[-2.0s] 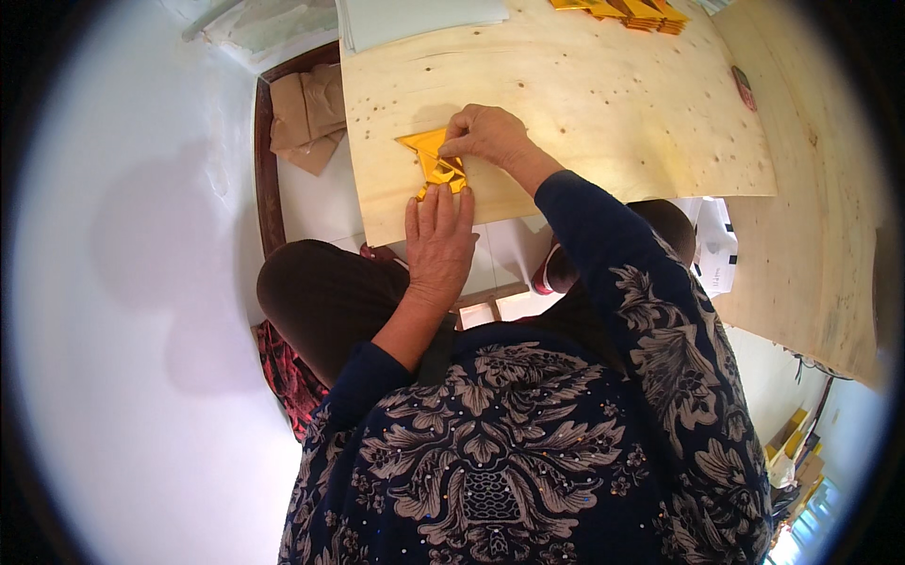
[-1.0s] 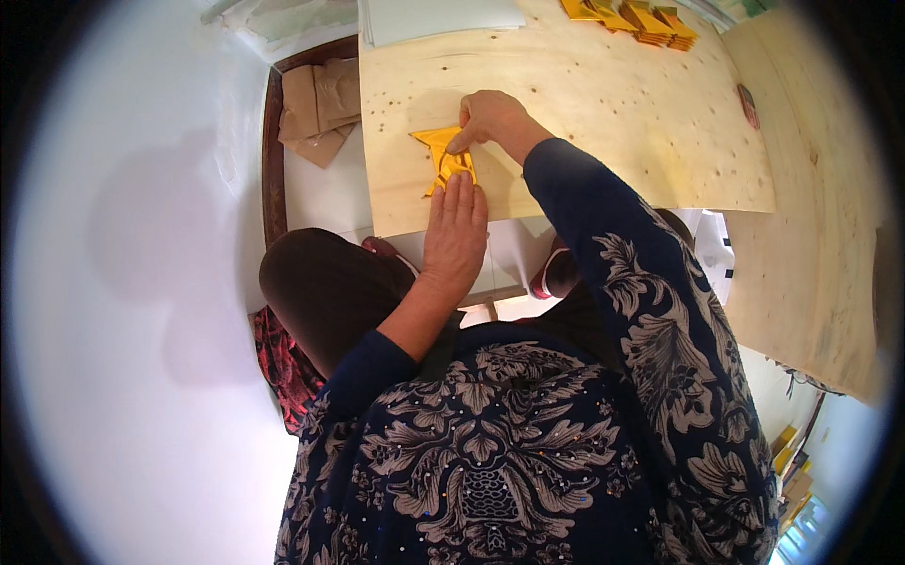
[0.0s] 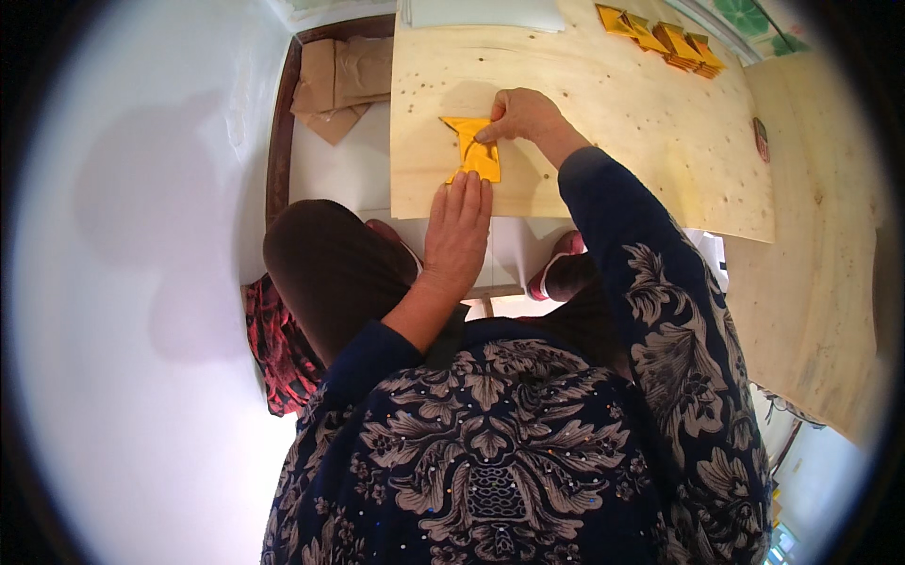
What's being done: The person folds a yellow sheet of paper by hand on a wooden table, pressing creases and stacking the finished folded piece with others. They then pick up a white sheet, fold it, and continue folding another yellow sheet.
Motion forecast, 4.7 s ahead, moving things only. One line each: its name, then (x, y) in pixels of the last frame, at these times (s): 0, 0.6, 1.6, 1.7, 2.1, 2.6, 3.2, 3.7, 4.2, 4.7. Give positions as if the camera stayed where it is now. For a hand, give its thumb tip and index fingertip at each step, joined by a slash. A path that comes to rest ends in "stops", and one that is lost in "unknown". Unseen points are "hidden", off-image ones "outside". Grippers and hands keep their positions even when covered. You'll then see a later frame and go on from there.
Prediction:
folded gold paper ingot: (477, 150) (473, 146) (524, 219) (552, 237) (613, 286) (613, 289) (609, 281) (595, 299) (595, 293) (562, 357)
left hand: (481, 231)/(483, 181) (470, 231)/(474, 184) (515, 248)/(515, 245) (539, 267)/(534, 263) (574, 311)/(581, 272) (579, 315)/(582, 285) (582, 314)/(575, 302) (563, 310)/(567, 307) (561, 310)/(564, 296) (524, 356)/(530, 351)
right hand: (479, 142)/(499, 122) (477, 186)/(480, 151) (581, 294)/(609, 243) (648, 289)/(628, 244) (643, 294)/(617, 289) (644, 303)/(621, 293) (643, 281)/(624, 263) (598, 292)/(604, 249) (617, 285)/(599, 268) (588, 353)/(594, 335)

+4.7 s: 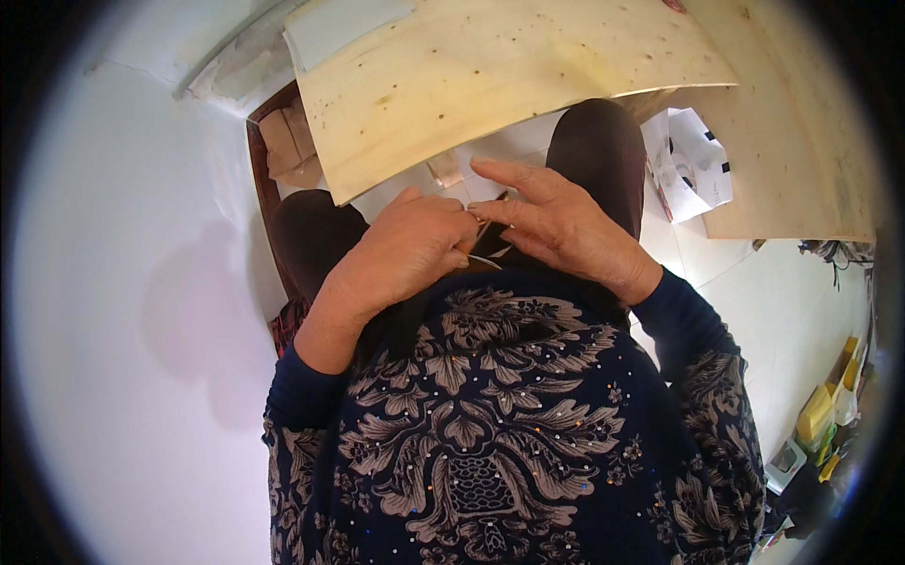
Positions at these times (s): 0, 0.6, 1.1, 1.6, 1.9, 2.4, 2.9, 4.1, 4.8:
folded gold paper ingot: (486, 244) (485, 248) (466, 235) (440, 145) (449, 140) (450, 148) (458, 139) (414, 135) (404, 128)
left hand: (458, 261)/(454, 251) (463, 263)/(452, 248) (453, 245)/(440, 225) (445, 162)/(442, 148) (432, 163)/(441, 160) (439, 178)/(437, 182) (434, 174)/(434, 163) (378, 128)/(378, 142) (372, 161)/(373, 138)
right hand: (513, 230)/(492, 202) (515, 250)/(515, 238) (493, 241)/(494, 229) (489, 152)/(462, 155) (479, 146)/(470, 155) (468, 146)/(462, 165) (471, 133)/(469, 147) (423, 160)/(412, 144) (398, 182)/(392, 143)

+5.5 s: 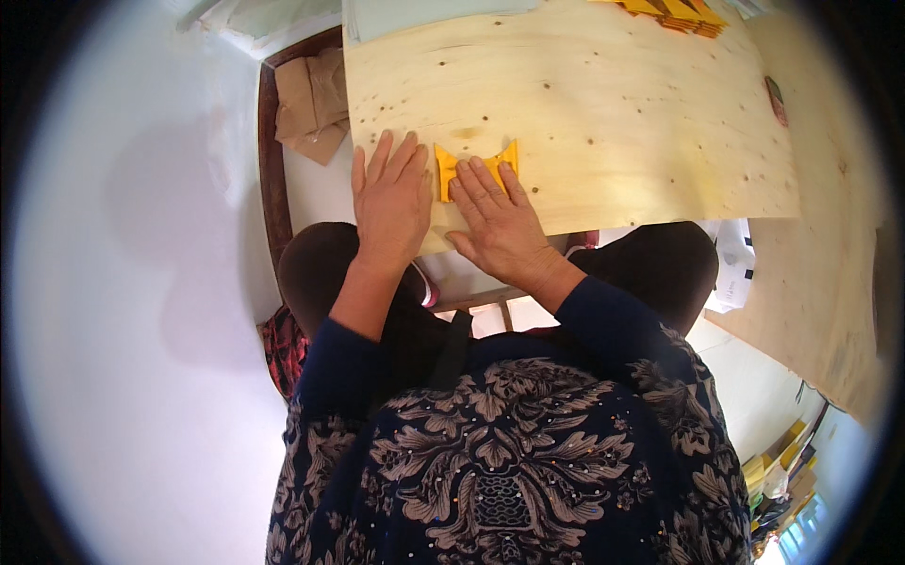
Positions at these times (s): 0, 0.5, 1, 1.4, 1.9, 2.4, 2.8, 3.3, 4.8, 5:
folded gold paper ingot: (478, 174) (476, 168) (477, 173) (473, 174) (482, 174) (483, 174) (476, 168) (478, 169) (499, 231) (565, 308)
left hand: (427, 183)/(426, 148) (452, 224)/(449, 179) (489, 238)/(474, 189) (490, 239)/(475, 188) (495, 242)/(479, 188) (495, 242)/(478, 190) (437, 217)/(440, 185) (442, 182)/(447, 146) (477, 234)/(474, 222) (553, 298)/(546, 283)
right hand: (454, 236)/(455, 183) (461, 227)/(457, 179) (490, 214)/(502, 167) (490, 170)/(502, 130) (494, 83)/(533, 57) (510, 50)/(525, 28) (464, 227)/(467, 178) (461, 232)/(468, 185) (583, 281)/(604, 239) (635, 324)/(639, 271)

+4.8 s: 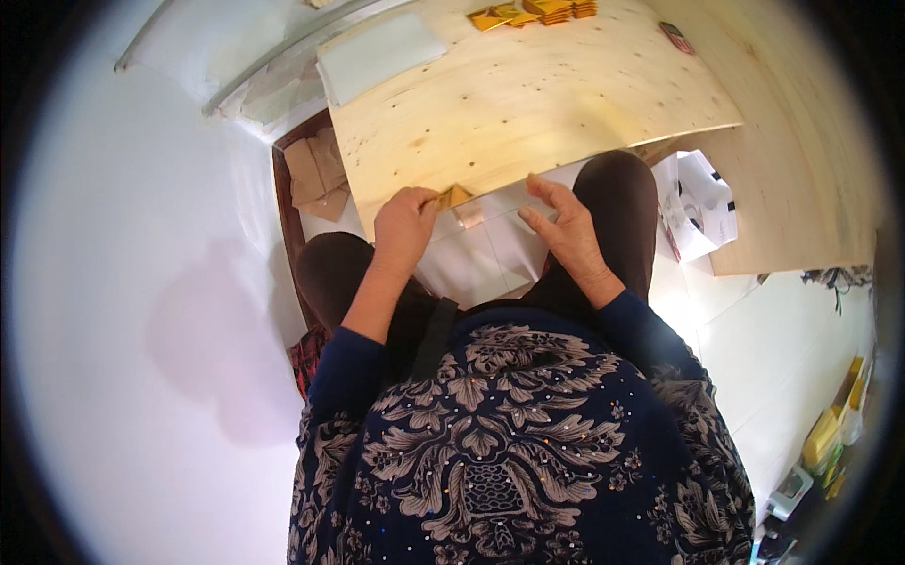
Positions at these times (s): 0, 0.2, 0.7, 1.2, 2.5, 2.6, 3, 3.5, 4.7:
folded gold paper ingot: (451, 198) (488, 207) (520, 196) (540, 168) (521, 152) (522, 150) (513, 159) (423, 127) (473, 32)
left hand: (434, 203)/(432, 197) (471, 194)/(470, 195) (489, 194)/(483, 175) (497, 164)/(496, 176) (502, 162)/(498, 154) (503, 163)/(499, 154) (497, 172)/(496, 163) (409, 131)/(406, 132) (468, 30)/(459, 26)
right hand: (520, 208)/(529, 176) (534, 184)/(529, 159) (565, 177)/(551, 181) (568, 163)/(555, 170) (545, 166)/(530, 152) (545, 163)/(529, 151) (579, 138)/(533, 144) (519, 154)/(507, 174) (463, 202)/(469, 193)

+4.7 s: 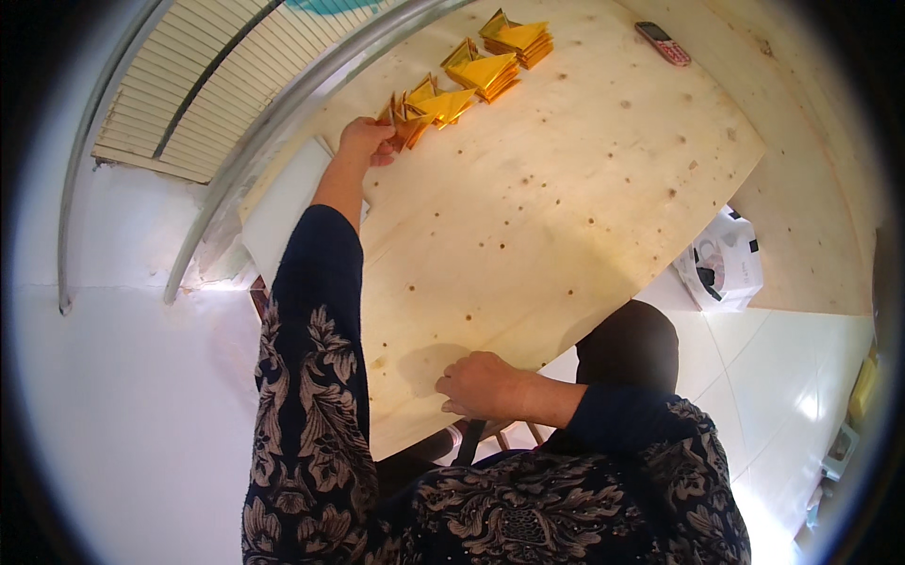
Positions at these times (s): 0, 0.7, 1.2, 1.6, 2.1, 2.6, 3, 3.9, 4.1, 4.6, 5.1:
white-backed gold foil sheet: (287, 205) (287, 205) (287, 205) (287, 205) (287, 205) (287, 205) (304, 221) (299, 219) (291, 219) (375, 352) (411, 385)
left hand: (392, 128)/(382, 122) (402, 505)/(455, 448) (345, 307)/(333, 312) (323, 264)/(307, 246) (326, 257)/(312, 239) (336, 247)/(321, 231) (381, 206)/(353, 200) (340, 209)/(336, 215) (326, 212)/(323, 216) (446, 373)/(436, 370) (394, 432)/(385, 423)
right hand: (447, 412)/(452, 392) (447, 384)/(462, 372) (452, 367)/(463, 359) (451, 367)/(463, 358) (451, 370)/(463, 361) (449, 372)/(461, 363) (451, 370)/(462, 362) (448, 373)/(459, 365) (447, 371)/(454, 360) (456, 362)/(435, 346) (495, 372)/(495, 363)

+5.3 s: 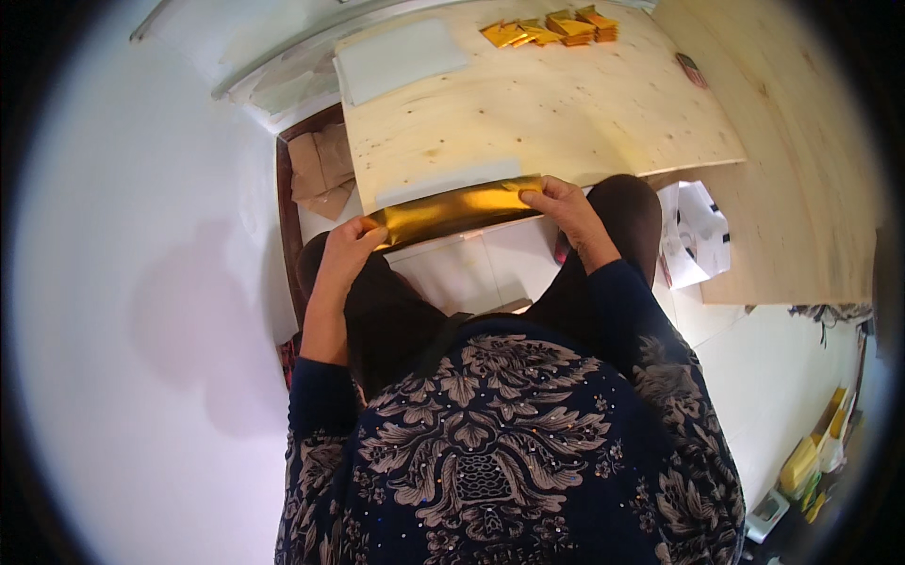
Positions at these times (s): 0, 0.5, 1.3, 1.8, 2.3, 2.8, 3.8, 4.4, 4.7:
white-backed gold foil sheet: (455, 202) (464, 270) (506, 277) (517, 264) (584, 260) (620, 259) (618, 259) (621, 283) (609, 305)
left hand: (381, 232)/(378, 233) (384, 307)/(385, 296) (521, 354)/(538, 330) (525, 296)/(521, 288) (543, 308)/(555, 266) (607, 208)/(615, 186) (536, 232)/(525, 210) (555, 255)/(595, 231) (555, 289)/(578, 283)
right hand: (527, 193)/(527, 195) (508, 228)/(497, 230) (543, 248)/(536, 232) (548, 246)/(535, 240) (644, 214)/(635, 199) (655, 241)/(648, 219) (665, 285)/(679, 271) (654, 311)/(659, 295) (653, 322)/(661, 302)

